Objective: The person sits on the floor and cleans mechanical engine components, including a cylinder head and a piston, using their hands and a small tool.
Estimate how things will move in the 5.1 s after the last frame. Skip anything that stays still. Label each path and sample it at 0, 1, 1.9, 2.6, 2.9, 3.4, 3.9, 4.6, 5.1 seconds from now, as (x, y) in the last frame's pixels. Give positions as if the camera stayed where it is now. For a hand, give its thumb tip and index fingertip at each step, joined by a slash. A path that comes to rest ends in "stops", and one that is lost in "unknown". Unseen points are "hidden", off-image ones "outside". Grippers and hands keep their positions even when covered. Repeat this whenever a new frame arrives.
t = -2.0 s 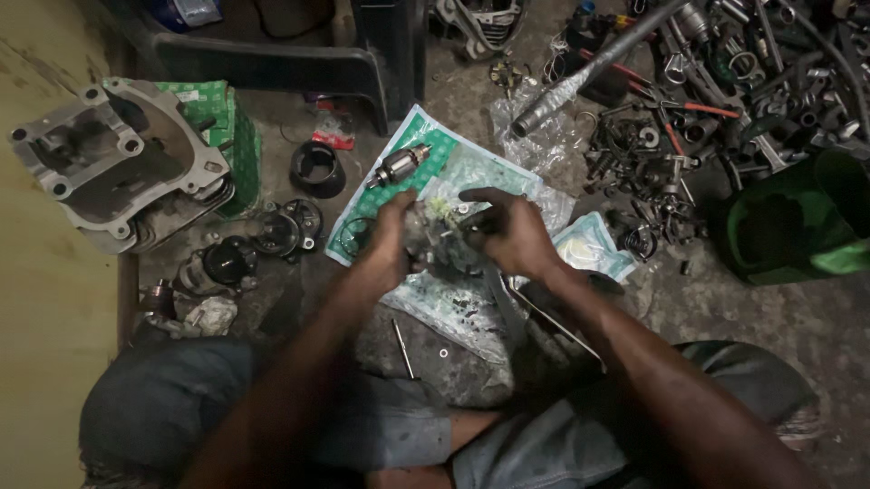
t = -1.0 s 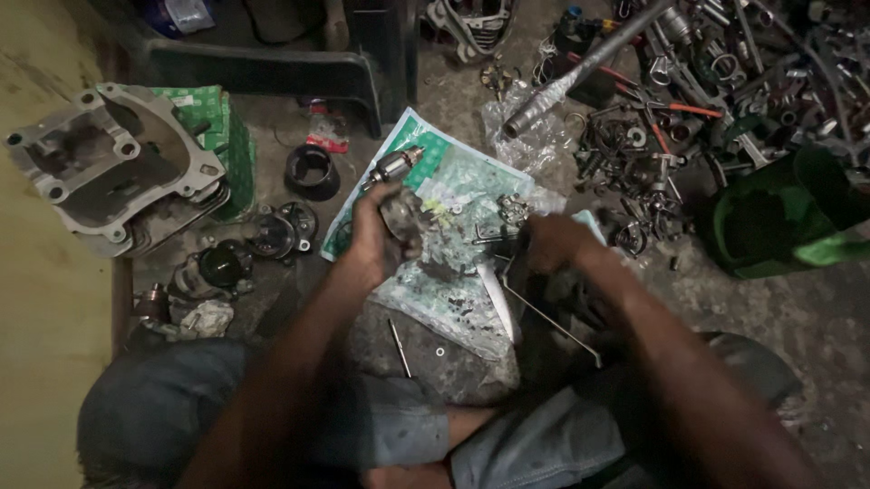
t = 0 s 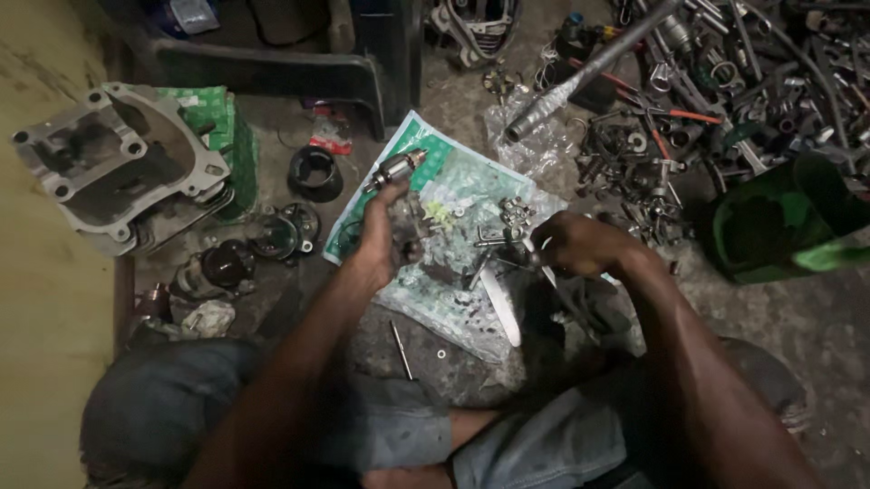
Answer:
round metal motor end cap: (404, 231) (398, 223) (418, 248) (413, 226) (426, 215) (414, 214) (427, 214) stops
long offset ring spanner: (555, 285) (486, 262) (484, 258) (498, 243) (505, 237) (501, 235) (504, 227) (513, 231) (507, 238)
left hand: (401, 182)/(416, 209) (388, 179)/(411, 205) (433, 221)/(428, 239) (415, 180)/(424, 210) (452, 206)/(431, 219) (403, 167)/(418, 186) (433, 177)/(437, 209) (440, 185)/(437, 207) (440, 186)/(438, 206)
right hand: (533, 258)/(533, 248) (475, 229)/(481, 247) (485, 267)/(482, 259) (457, 253)/(449, 242) (491, 242)/(501, 249) (466, 210)/(470, 232) (478, 223)/(467, 214) (489, 225)/(471, 208) (474, 222)/(468, 227)

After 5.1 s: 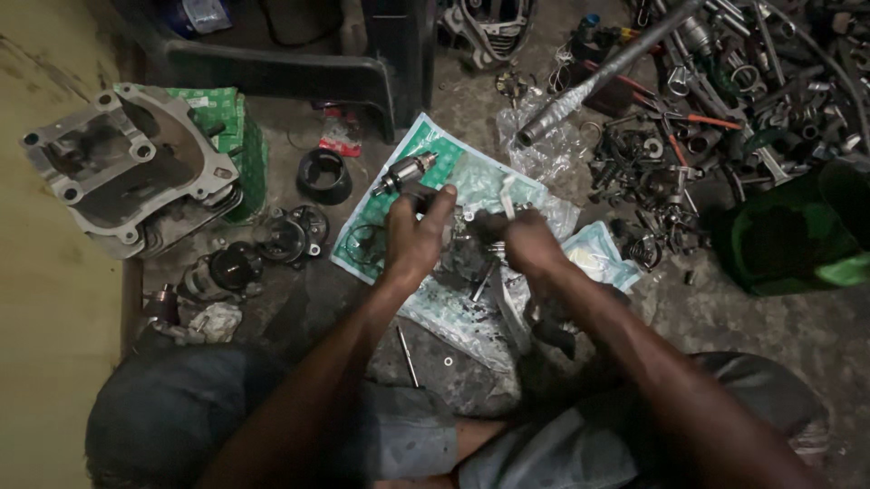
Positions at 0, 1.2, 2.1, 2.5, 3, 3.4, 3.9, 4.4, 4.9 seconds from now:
round metal motor end cap: (439, 217) (435, 216) (420, 212) (425, 216) (432, 227) (428, 227) (424, 227) (434, 224) (452, 235)
long offset ring spanner: (518, 244) (513, 244) (520, 240) (563, 238) (539, 240) (514, 242) (592, 209) (508, 250) (516, 250)
left hand: (450, 191)/(448, 211) (447, 189)/(444, 202) (432, 182)/(433, 197) (410, 177)/(442, 195) (421, 187)/(444, 204) (419, 186)/(433, 198) (430, 191)/(435, 203) (421, 183)/(445, 198) (448, 203)/(458, 209)
right hand: (483, 227)/(477, 231) (494, 237)/(475, 222) (491, 218)/(484, 221) (527, 214)/(539, 215) (455, 249)/(456, 224) (464, 233)/(474, 233) (545, 176)/(551, 174) (450, 261)/(464, 211) (461, 256)/(475, 200)

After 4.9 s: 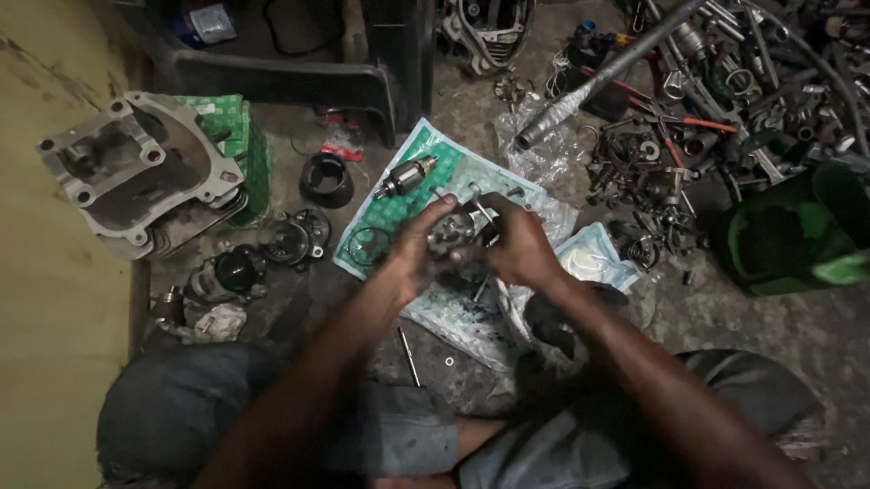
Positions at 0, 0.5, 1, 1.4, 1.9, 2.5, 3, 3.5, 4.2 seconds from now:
round metal motor end cap: (450, 236) (466, 244) (451, 232) (430, 217) (425, 214) (431, 218) (460, 238) (460, 229) (442, 233)
long offset ring spanner: (510, 247) (519, 240) (577, 214) (559, 226) (432, 342) stops
dark grey rag: (568, 315) (568, 315) (568, 315) (568, 315) (564, 308) (435, 250) (470, 245) (495, 258) (445, 268)
small brush holder with wire: hidden (474, 238) (521, 211) (521, 205) (512, 185) stops
left hand: (446, 205)/(456, 211) (487, 281)/(469, 188) (475, 263)/(444, 183) (459, 234)/(422, 186) (418, 196)/(430, 193) (436, 231)/(446, 174) (450, 213)/(466, 209) (446, 184)/(463, 193) (424, 184)/(452, 215)
right hand: (458, 257)/(473, 202) (475, 233)/(475, 229) (536, 184)/(534, 186) (536, 203)/(542, 197) (550, 327)/(562, 307) (471, 223)/(470, 211) (479, 197)/(477, 214) (483, 186)/(476, 184) (475, 210)/(455, 234)

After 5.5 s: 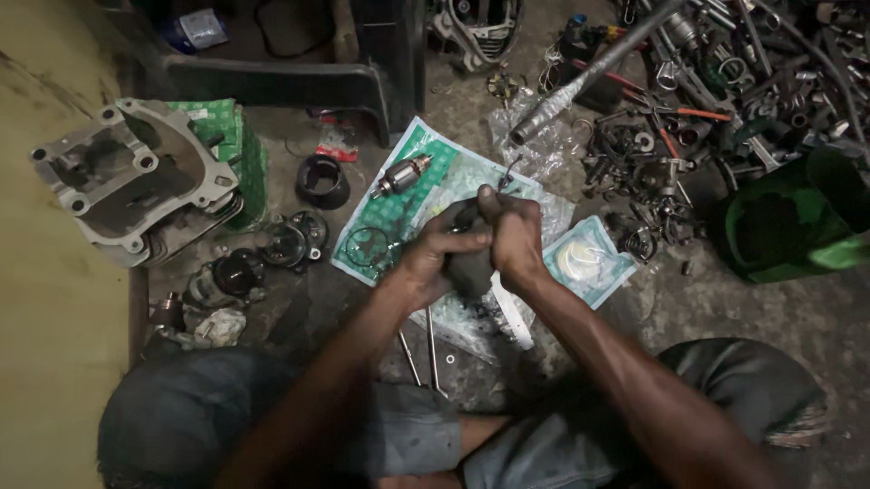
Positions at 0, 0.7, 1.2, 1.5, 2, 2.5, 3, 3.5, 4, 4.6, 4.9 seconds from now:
round metal motor end cap: (465, 231) (434, 221) (443, 233) (478, 260) (450, 251) (444, 249) (435, 233) (456, 242) (439, 234) (436, 233) (433, 245)
dark grey rag: (470, 255) (525, 197) (473, 223) (498, 201) (483, 224) (484, 238) (482, 237) (491, 224) (465, 240) (469, 230) (456, 232)
left hand: (483, 238)/(495, 202) (407, 201)/(432, 209) (424, 211)/(458, 211) (466, 224)/(489, 245) (447, 213)/(470, 237) (447, 212)/(478, 237) (423, 200)/(450, 217) (445, 207)/(470, 230) (420, 204)/(439, 219) (403, 193)/(434, 195) (416, 201)/(443, 221)
right hand: (488, 189)/(474, 212) (525, 161)/(543, 144) (455, 221)/(460, 199) (485, 201)/(492, 187) (477, 227)/(462, 203) (480, 254)/(465, 225) (484, 245)/(467, 216) (483, 218)/(479, 201) (467, 245)/(465, 225) (491, 221)/(485, 208) (468, 284)/(457, 241)

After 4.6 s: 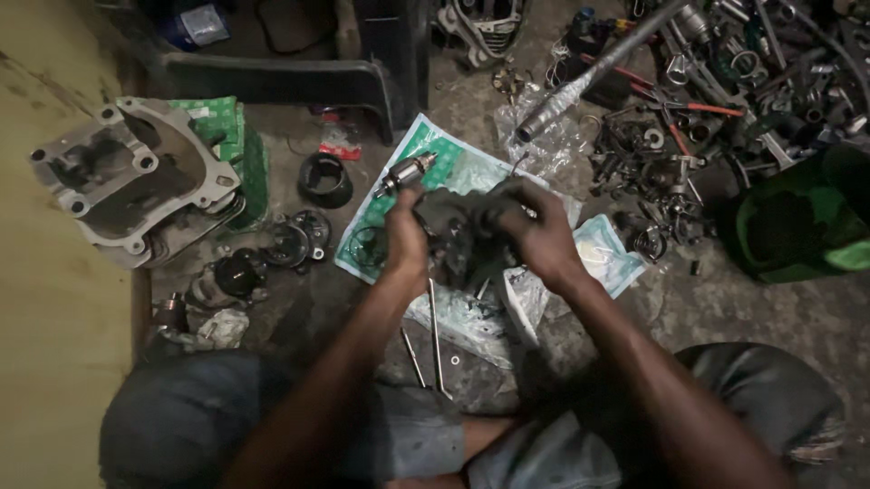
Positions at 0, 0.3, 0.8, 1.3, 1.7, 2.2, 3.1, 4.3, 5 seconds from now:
round metal motor end cap: (442, 231) (438, 243) (450, 230) (458, 233) (453, 232) (457, 245) (471, 267) (439, 209) (451, 225)
dark grey rag: (476, 228) (462, 230) (467, 270) (464, 263) (487, 270) (468, 230) (493, 208) (528, 193) (466, 248)
left hand: (408, 190)/(439, 193) (421, 198)/(449, 219) (441, 198)/(456, 207) (457, 206)/(470, 225) (440, 199)/(459, 204) (436, 215)/(473, 224) (456, 226)/(479, 257) (406, 177)/(439, 188) (448, 202)/(457, 205)
right hand: (498, 220)/(492, 206) (475, 283)/(464, 240) (477, 240)/(474, 229) (471, 295)/(469, 271) (509, 214)/(490, 234) (458, 239)/(465, 204) (483, 218)/(483, 190) (513, 192)/(513, 188) (460, 268)/(457, 229)

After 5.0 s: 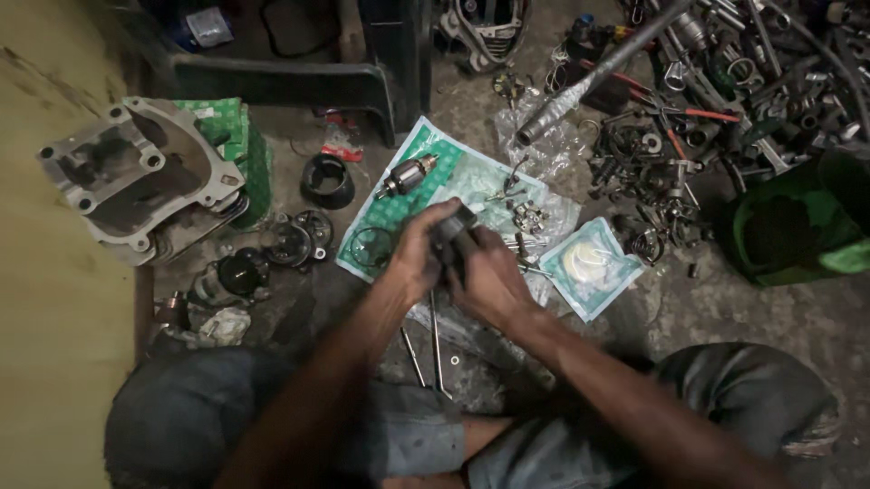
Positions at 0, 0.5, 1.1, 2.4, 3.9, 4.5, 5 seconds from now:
round metal motor end cap: (451, 228) (439, 225) (419, 222) (422, 271) (380, 321) stops
dark grey rag: (466, 251) (479, 239) (526, 213) (586, 313) (588, 329) (517, 271) (598, 341)
flat steel knife blade: (517, 318) (517, 318) (517, 318) (517, 318) (560, 217) (556, 197) hidden
left hand: (448, 206)/(457, 208) (426, 199)/(451, 199) (391, 201)/(423, 184) (447, 240)/(440, 253) (572, 330)/(574, 314) (523, 243)/(523, 227) (562, 330)/(543, 294)
right hand: (460, 271)/(458, 233) (474, 272)/(457, 242) (549, 225)/(541, 195) (552, 305)/(550, 290) (549, 214)/(550, 204) (542, 202)/(538, 202) (611, 235)/(617, 223)

